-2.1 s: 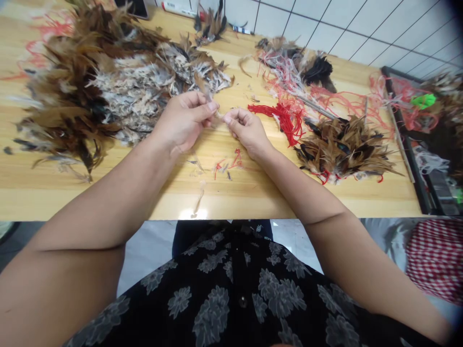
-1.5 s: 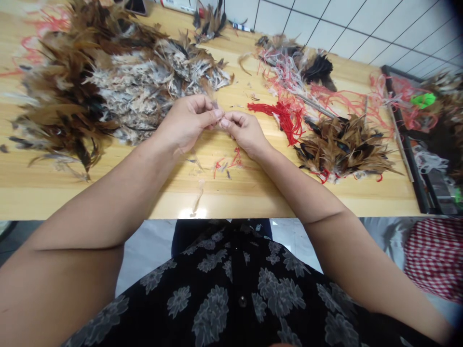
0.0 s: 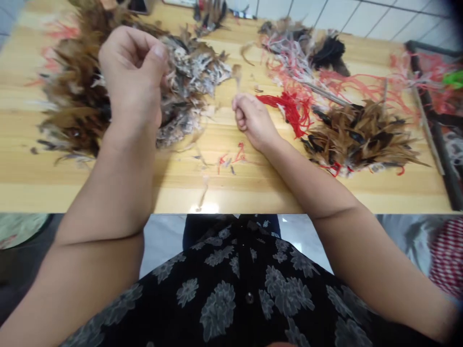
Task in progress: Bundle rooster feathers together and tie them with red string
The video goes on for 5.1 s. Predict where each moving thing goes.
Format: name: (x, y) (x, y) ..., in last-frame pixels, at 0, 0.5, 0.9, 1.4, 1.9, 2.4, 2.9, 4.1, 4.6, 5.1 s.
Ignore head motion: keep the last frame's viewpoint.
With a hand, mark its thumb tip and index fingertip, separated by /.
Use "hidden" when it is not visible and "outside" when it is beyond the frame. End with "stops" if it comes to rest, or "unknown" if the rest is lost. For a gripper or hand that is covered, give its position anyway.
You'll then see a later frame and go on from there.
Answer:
small bunch of brown feathers: (237, 81) (244, 81) (240, 79) (232, 81) (224, 93) (222, 97) (223, 101) (223, 92) (225, 102) (227, 102)
left hand: (212, 62)/(193, 63) (205, 115)/(204, 114) (212, 110)/(198, 109) (227, 98)/(214, 98) (227, 102)/(210, 103) (230, 106)/(212, 106) (238, 100)/(220, 110) (235, 106)/(219, 108) (234, 108)/(221, 111) (222, 104)/(219, 102)
right hand: (222, 90)/(234, 109) (226, 80)/(233, 103) (223, 81)/(230, 107) (216, 89)/(220, 113) (210, 97)/(217, 119) (205, 101)/(219, 120) (210, 111)/(217, 127) (216, 110)/(222, 116) (219, 113)/(222, 120) (225, 103)/(227, 115)

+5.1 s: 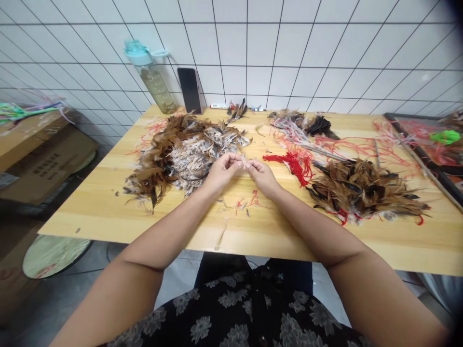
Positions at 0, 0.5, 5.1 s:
small bunch of brown feathers: (245, 162) (246, 157) (248, 152)
left hand: (242, 163)/(240, 162) (207, 100)/(196, 89) (227, 157)/(231, 159)

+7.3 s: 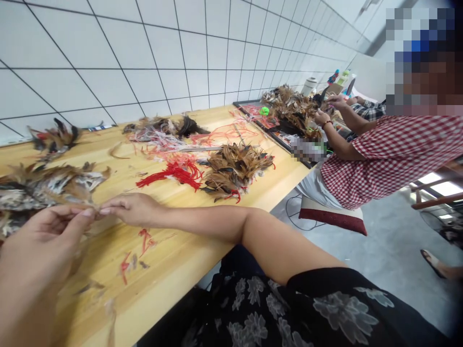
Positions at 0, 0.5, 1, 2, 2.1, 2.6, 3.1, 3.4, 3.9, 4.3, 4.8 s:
small bunch of brown feathers: (95, 209) (93, 210) (97, 210) (105, 182) (104, 183) (106, 186) (106, 187) (103, 190) (106, 194) (102, 195) (108, 186)
right hand: (84, 226)/(99, 220) (94, 235)/(98, 218) (94, 225)/(93, 218) (107, 197)/(112, 205) (105, 199)/(110, 207) (107, 200)/(109, 207) (112, 201)/(115, 207) (111, 204)/(115, 209) (112, 205)/(120, 209) (107, 208)/(116, 209) (109, 198)/(115, 204)

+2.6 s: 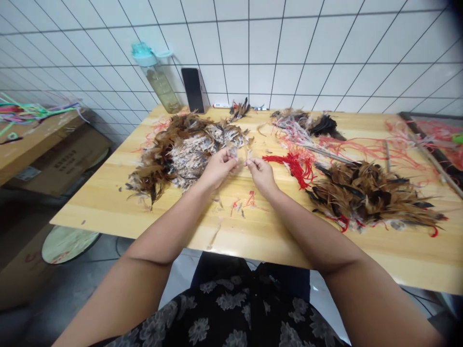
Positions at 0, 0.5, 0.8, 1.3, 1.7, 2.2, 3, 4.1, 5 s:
left hand: (241, 162)/(234, 160) (250, 165)/(239, 165) (248, 165)/(237, 166) (244, 162)/(239, 165) (244, 165)/(239, 163) (213, 151)/(216, 151) (220, 161)/(220, 161) (237, 160)/(233, 158) (218, 164)/(219, 165)

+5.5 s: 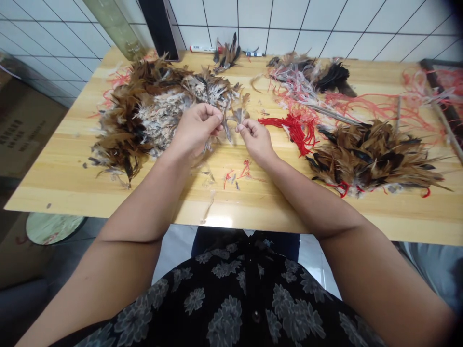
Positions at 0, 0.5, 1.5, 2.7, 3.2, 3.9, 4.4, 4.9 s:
small bunch of brown feathers: (240, 114) (239, 115) (235, 117) (233, 114) (236, 110) (245, 105) (238, 109) (234, 109)
grey-brown feather: (226, 128) (234, 141) (238, 143) (236, 147) (237, 144) (229, 121) (229, 112) hidden
left hand: (222, 117)/(217, 119) (231, 137)/(229, 132) (232, 135)/(227, 128) (235, 133)/(224, 131) (238, 129)/(226, 133) (224, 132)/(220, 131) (231, 126)/(224, 121) (230, 128)/(222, 125)
right hand: (231, 124)/(236, 133) (232, 122)/(237, 133) (230, 129)/(237, 137) (228, 135)/(232, 143) (225, 120)/(236, 134) (236, 114)/(240, 129) (227, 120)/(234, 133) (223, 126)/(234, 137)

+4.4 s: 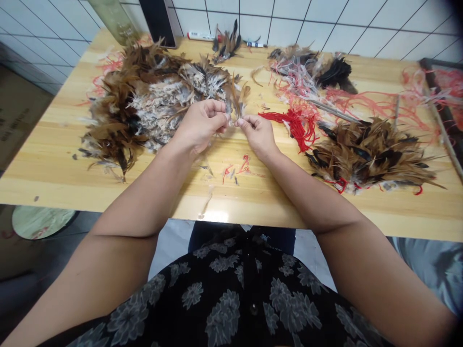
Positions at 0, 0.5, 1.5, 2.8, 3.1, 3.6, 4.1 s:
dark-tipped feather: hidden hidden (207, 119) (233, 130) stops
left hand: (230, 120)/(224, 113) (230, 122)/(222, 118) (208, 121)/(196, 118) (222, 133)/(216, 130) (221, 140)/(216, 138) (234, 111)/(219, 110) (232, 121)/(224, 117)

